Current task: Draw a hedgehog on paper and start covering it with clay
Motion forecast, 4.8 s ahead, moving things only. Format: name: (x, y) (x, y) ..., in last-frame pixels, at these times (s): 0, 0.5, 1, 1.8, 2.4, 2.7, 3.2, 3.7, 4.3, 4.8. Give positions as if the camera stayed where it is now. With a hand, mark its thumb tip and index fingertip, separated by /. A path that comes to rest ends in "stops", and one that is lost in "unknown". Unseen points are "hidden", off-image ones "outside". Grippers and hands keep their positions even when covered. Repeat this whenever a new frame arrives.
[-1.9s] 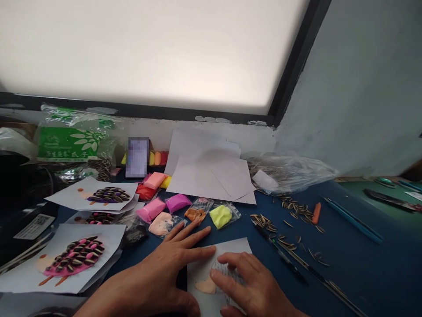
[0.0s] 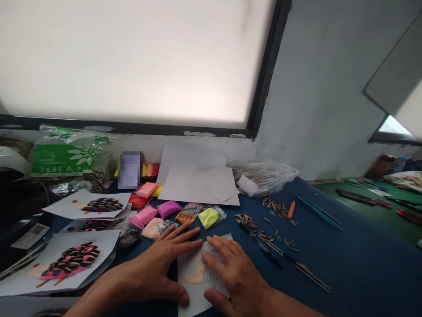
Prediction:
bag of neon yellow clay: (210, 217) (209, 218) (201, 213) (185, 223) (184, 226) (185, 229) (192, 219) (201, 209) (203, 212) (206, 214)
bag of peach clay: (155, 228) (155, 228) (155, 228) (155, 228) (155, 228) (155, 228) (155, 228) (155, 228) (155, 228) (170, 226)
bag of orange-brown clay: (187, 216) (187, 216) (187, 216) (187, 216) (187, 216) (187, 216) (187, 216) (187, 216) (188, 209) (181, 202)
left hand: (189, 305)/(205, 239) (198, 256)/(204, 241) (185, 244)/(193, 232) (190, 229)/(193, 217) (188, 231)/(190, 217) (187, 234)/(191, 219) (182, 224)/(185, 208) (173, 228)/(181, 216) (174, 239)/(195, 229) (171, 230)/(175, 220)
right hand: (202, 299)/(200, 256) (219, 214)/(218, 210) (211, 213)/(213, 206) (198, 210)/(199, 225) (193, 223)/(193, 232) (197, 235)/(195, 233) (202, 217)/(202, 222) (216, 205)/(210, 211) (208, 223)/(197, 219) (206, 225)/(198, 225)

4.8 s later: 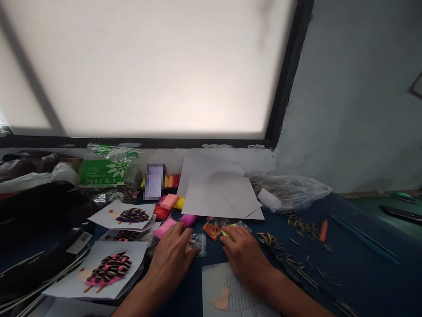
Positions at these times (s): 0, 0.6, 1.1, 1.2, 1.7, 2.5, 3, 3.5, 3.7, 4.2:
bag of neon yellow clay: (226, 232) (232, 232) (233, 227) (228, 233) (212, 239) (214, 232) (214, 232) (213, 238) (213, 238) (211, 235)
bag of pink clay: (164, 228) (170, 225) (196, 248) (194, 250) (193, 233) (206, 245) (204, 251) (197, 240) stops
bag of peach clay: (193, 244) (167, 240) stops
left hand: (191, 245)/(195, 234) (165, 238)/(179, 219) (188, 249)/(200, 226) (187, 252)/(197, 232) (202, 236)/(196, 230) (204, 230)/(203, 229) (215, 245)/(210, 242) (201, 239)/(205, 234) (199, 241)/(205, 228) (199, 247)/(203, 228)
right hand: (226, 243)/(218, 242) (205, 278)/(196, 272) (224, 252)/(215, 245) (233, 246)/(225, 241) (217, 242)/(208, 236) (216, 235)/(220, 250) (215, 241)/(219, 258) (224, 237)/(213, 234) (220, 231)/(213, 229) (220, 222)/(216, 208)

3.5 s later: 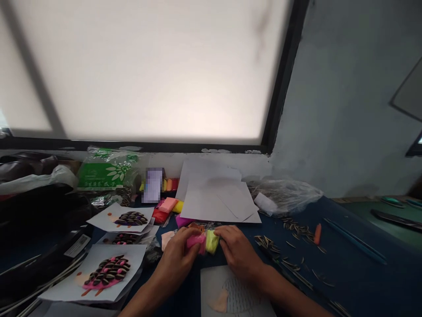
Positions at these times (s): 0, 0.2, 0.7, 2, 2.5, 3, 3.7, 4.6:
bag of pink clay: (196, 242) (200, 245) (198, 245) (214, 256) (210, 255) (209, 260) (210, 262) (211, 264)
left hand: (200, 241)/(203, 237) (198, 244)/(203, 232) (197, 251)/(201, 232) (224, 267)/(223, 250) (224, 264)/(219, 265) (226, 269)/(219, 265) (216, 268)/(215, 247) (218, 266)/(208, 269)
right hand: (222, 240)/(211, 237) (218, 235)/(212, 232) (218, 226)/(214, 211) (220, 254)/(222, 266) (218, 258)/(218, 264) (219, 256)/(222, 267) (219, 261)/(219, 267) (218, 262)/(222, 267)

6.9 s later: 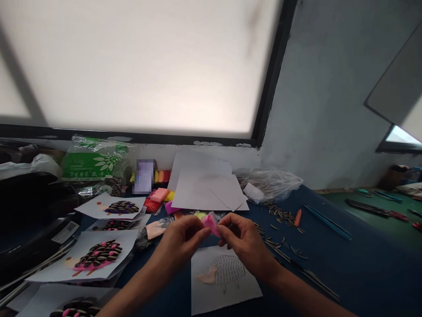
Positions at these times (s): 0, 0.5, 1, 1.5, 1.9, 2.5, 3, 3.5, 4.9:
bag of pink clay: (211, 225) (211, 225) (208, 231) (212, 232) (210, 229) (207, 228) (209, 237) (209, 239) (207, 254)
left hand: (215, 228)/(207, 235) (218, 228)/(211, 245) (218, 241)/(214, 254) (215, 237)/(203, 254) (214, 239)/(205, 255) (204, 236)/(195, 247) (212, 246)/(209, 239) (209, 249)/(207, 245) (222, 243)/(214, 251)
right hand: (214, 227)/(215, 236) (210, 236)/(209, 245) (214, 242)/(215, 250) (213, 237)/(215, 253) (213, 237)/(215, 255) (220, 230)/(222, 245) (217, 232)/(219, 249) (217, 244)/(209, 237) (217, 251)/(211, 247)

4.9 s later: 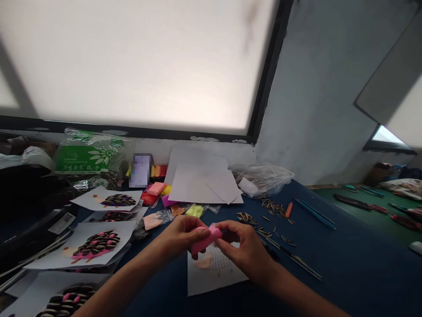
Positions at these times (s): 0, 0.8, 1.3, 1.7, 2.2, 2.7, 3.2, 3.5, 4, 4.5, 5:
bag of pink clay: (203, 240) (204, 240) (206, 241) (204, 241) (204, 234) (205, 235) (198, 229) (179, 220) (180, 228) (172, 221) (172, 221)
lump of pink clay: (216, 232) (217, 236) (224, 241) (223, 248) (222, 239) (228, 235) (230, 239) (236, 217) (233, 231) (228, 239) (215, 235)
left hand: (217, 229)/(209, 238) (213, 236)/(213, 232) (219, 239)/(213, 236) (219, 245)/(208, 240) (217, 240)/(211, 235) (219, 229)/(212, 232) (204, 228)/(201, 229) (192, 216)/(184, 217) (190, 220)/(189, 218) (229, 229)/(230, 232) (222, 222)/(224, 220)
right hand: (212, 238)/(207, 234) (209, 245)/(205, 236) (218, 245)/(219, 251) (214, 249)/(215, 256) (208, 248)/(204, 244) (214, 239)/(212, 242) (219, 239)/(224, 247) (226, 215)/(228, 220) (224, 233)/(225, 237) (215, 236)/(216, 241) (210, 235)/(207, 235)

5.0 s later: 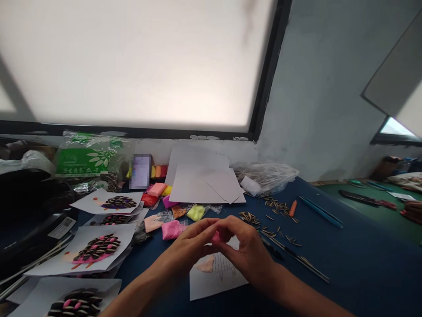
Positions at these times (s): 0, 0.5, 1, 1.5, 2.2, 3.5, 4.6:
lump of pink clay: (217, 238) (211, 223) stops
small empty clear plastic bag: (215, 209) (215, 209) (215, 209) (187, 208) (195, 201) (203, 219) (207, 220)
left hand: (223, 225)/(226, 222) (198, 230)/(202, 230) (193, 241)/(199, 248) (183, 225)/(188, 227) (190, 203)/(187, 199) (207, 217)/(205, 218) (206, 213)/(205, 217)
right hand: (212, 238)/(208, 238) (215, 224)/(207, 219) (221, 226)/(209, 216) (193, 209)/(195, 202) (202, 200)/(204, 206) (204, 226)/(215, 229) (209, 214)/(222, 220)

